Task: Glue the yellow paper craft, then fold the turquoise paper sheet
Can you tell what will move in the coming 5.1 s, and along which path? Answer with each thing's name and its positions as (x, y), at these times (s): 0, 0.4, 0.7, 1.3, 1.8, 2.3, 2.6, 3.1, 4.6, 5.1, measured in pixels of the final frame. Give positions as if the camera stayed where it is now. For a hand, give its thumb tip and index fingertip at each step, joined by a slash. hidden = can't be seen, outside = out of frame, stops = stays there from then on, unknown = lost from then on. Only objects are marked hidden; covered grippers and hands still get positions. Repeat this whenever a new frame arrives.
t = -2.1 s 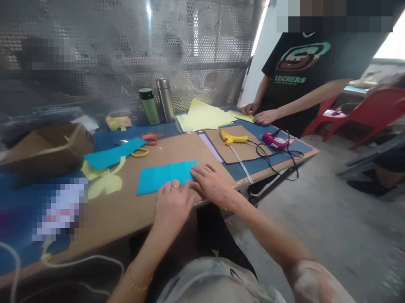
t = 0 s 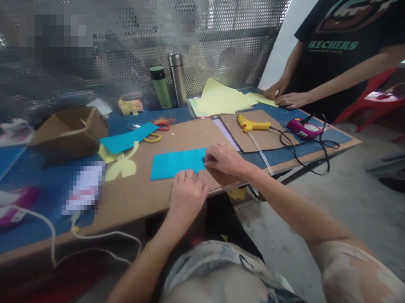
creased turquoise paper sheet: (181, 163) (183, 162) (182, 161) (182, 158) (182, 164) (186, 167) (185, 168) (188, 175) (180, 166) (181, 165)
left hand: (206, 182)/(201, 171) (206, 183)/(201, 171) (205, 165)/(200, 171) (202, 167)/(199, 172) (164, 167)/(167, 168) (179, 193)/(177, 182) (189, 203)/(186, 185) (181, 200)/(190, 199) (175, 181)/(176, 186) (173, 182)/(173, 185)
right hand: (206, 162)/(207, 162) (211, 154)/(211, 156) (209, 159)/(210, 159) (208, 158)/(210, 160) (205, 168)/(205, 171) (211, 165)/(210, 165) (199, 190)/(193, 181) (199, 201)/(191, 196) (185, 202)/(183, 184) (185, 203)/(183, 184)

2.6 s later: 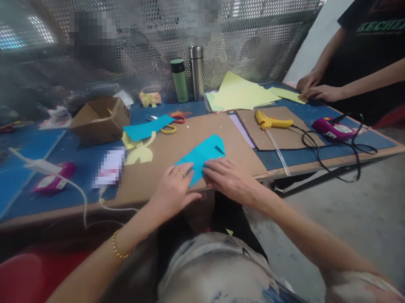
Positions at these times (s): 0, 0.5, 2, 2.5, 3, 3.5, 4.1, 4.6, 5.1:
left hand: (198, 192)/(197, 174) (191, 188)/(200, 188) (186, 170)/(187, 174) (185, 171)/(185, 174) stops
right hand: (209, 181)/(204, 172) (209, 190)/(201, 185) (194, 190)/(194, 173) stops

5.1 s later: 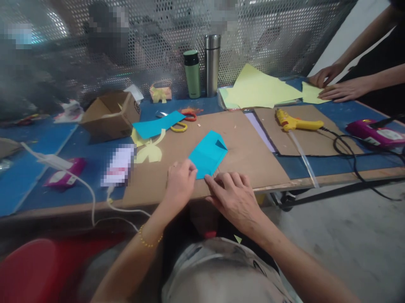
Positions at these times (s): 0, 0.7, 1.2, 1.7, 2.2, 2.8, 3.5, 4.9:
left hand: (193, 171)/(194, 175) (193, 170)/(194, 173) (211, 193)/(202, 175) (218, 200)/(202, 174) (216, 195)/(199, 171) (218, 195)/(199, 170) (216, 203)/(202, 178) (209, 201)/(203, 174)
right hand: (206, 195)/(206, 179) (200, 198)/(202, 175) (204, 189)/(203, 177) (208, 191)/(206, 178) (209, 190)/(207, 179) (207, 191)/(207, 179) (205, 193)/(206, 179) (205, 195)/(209, 189)

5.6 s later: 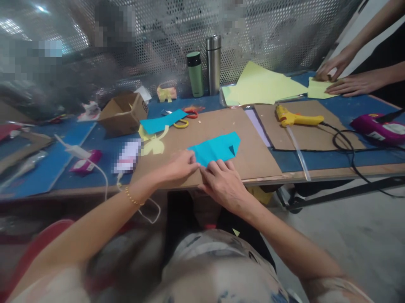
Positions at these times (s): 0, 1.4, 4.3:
creased turquoise paper sheet: (211, 151) (212, 150) (193, 120)
left hand: (196, 165)/(190, 167) (195, 162)/(197, 158) (194, 115)/(190, 118)
right hand: (198, 185)/(202, 173) (196, 184)/(203, 174) (196, 128)/(210, 128)

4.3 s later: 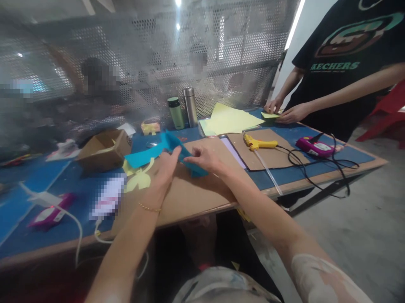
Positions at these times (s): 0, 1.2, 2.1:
creased turquoise paper sheet: (182, 153) (188, 158) (186, 176)
right hand: (185, 160)/(198, 159) (204, 142)/(208, 145) (200, 151)/(207, 155)

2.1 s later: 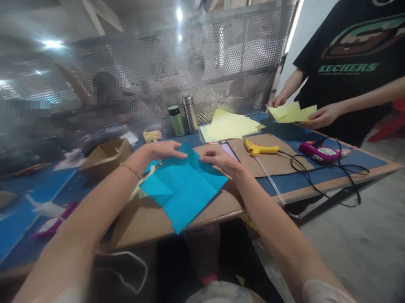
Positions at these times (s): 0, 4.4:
creased turquoise paper sheet: (184, 185) (188, 169)
right hand: (197, 159)/(204, 162) (206, 162)/(208, 157)

